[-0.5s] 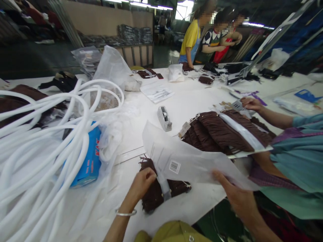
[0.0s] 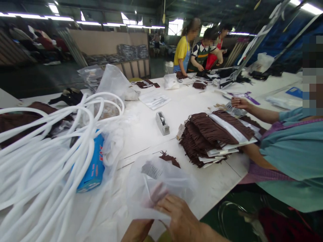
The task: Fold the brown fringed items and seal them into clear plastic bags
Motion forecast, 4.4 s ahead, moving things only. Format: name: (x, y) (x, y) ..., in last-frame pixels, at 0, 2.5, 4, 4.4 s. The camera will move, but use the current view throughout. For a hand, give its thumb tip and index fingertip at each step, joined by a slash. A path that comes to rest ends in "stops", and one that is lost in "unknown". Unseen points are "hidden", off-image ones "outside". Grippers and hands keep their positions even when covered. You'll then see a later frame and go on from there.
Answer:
clear plastic bag with barcode: (159, 187) (145, 162) (147, 155) (143, 139)
left hand: (149, 197)/(157, 193) (162, 176)/(164, 177) (127, 169)/(126, 169) (130, 149)/(128, 155)

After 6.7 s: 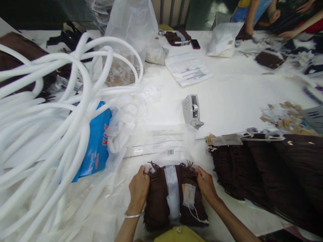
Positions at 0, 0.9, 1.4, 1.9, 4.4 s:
clear plastic bag with barcode: (169, 151) (169, 162) (169, 192) (166, 180) (164, 153)
brown fringed bundle with white band: (173, 195) (173, 195) (171, 201) (168, 186) (160, 149)
left hand: (145, 173)/(148, 173) (140, 187)/(142, 180) unknown
right hand: (195, 170)/(193, 174) (197, 186)/(198, 189) (202, 222)/(208, 228) (196, 203)/(203, 207) (184, 164)/(190, 169)

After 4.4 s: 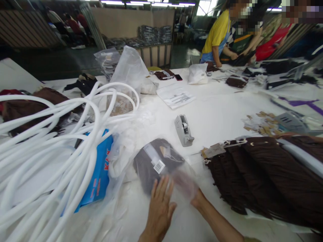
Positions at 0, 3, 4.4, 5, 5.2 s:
plastic pouch of small white sachets: (148, 87) (148, 87) (152, 97) stops
left hand: (171, 198)/(173, 181) (151, 127)/(152, 123) (151, 103)/(152, 104) (154, 102)/(155, 103) (155, 103)/(156, 102)
right hand: (186, 182)/(191, 185) (158, 130)/(158, 124) stops

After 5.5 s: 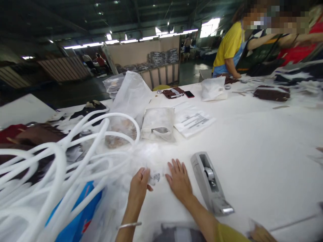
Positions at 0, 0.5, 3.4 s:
clear plastic bag with barcode: (177, 233) (177, 233) outside
brown fringed bundle with white band: (178, 235) (178, 235) outside
left hand: (150, 168)/(150, 177) outside outside
right hand: (167, 175)/(168, 163) (157, 219)/(158, 202) unknown

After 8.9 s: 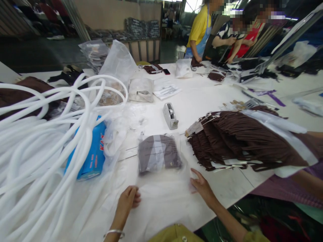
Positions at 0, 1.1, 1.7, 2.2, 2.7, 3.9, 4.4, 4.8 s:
clear plastic bag with barcode: (161, 168) (159, 156) (159, 155) (161, 155) (159, 155) (145, 152) (147, 152) (148, 150)
brown fringed bundle with white band: (159, 154) (158, 153) (158, 153) (157, 154) (157, 154) (144, 151) (146, 150) (145, 149)
grey tape dispenser: (171, 116) (171, 116) (171, 116) (171, 116) (171, 116) (171, 128) stops
left hand: (135, 185)/(139, 190) (135, 163)/(136, 164) (140, 164)/(141, 160) (166, 172)/(169, 160) (169, 173)/(170, 159) (154, 164)/(156, 154) (153, 165)/(156, 155) (158, 167)/(157, 155)
right hand: (191, 178)/(192, 170) (184, 160)/(186, 168) (180, 158)/(182, 165) (187, 151)/(187, 149) (186, 143)/(187, 141) (176, 132)/(176, 135) (179, 133)/(179, 136) (178, 143)/(181, 149)

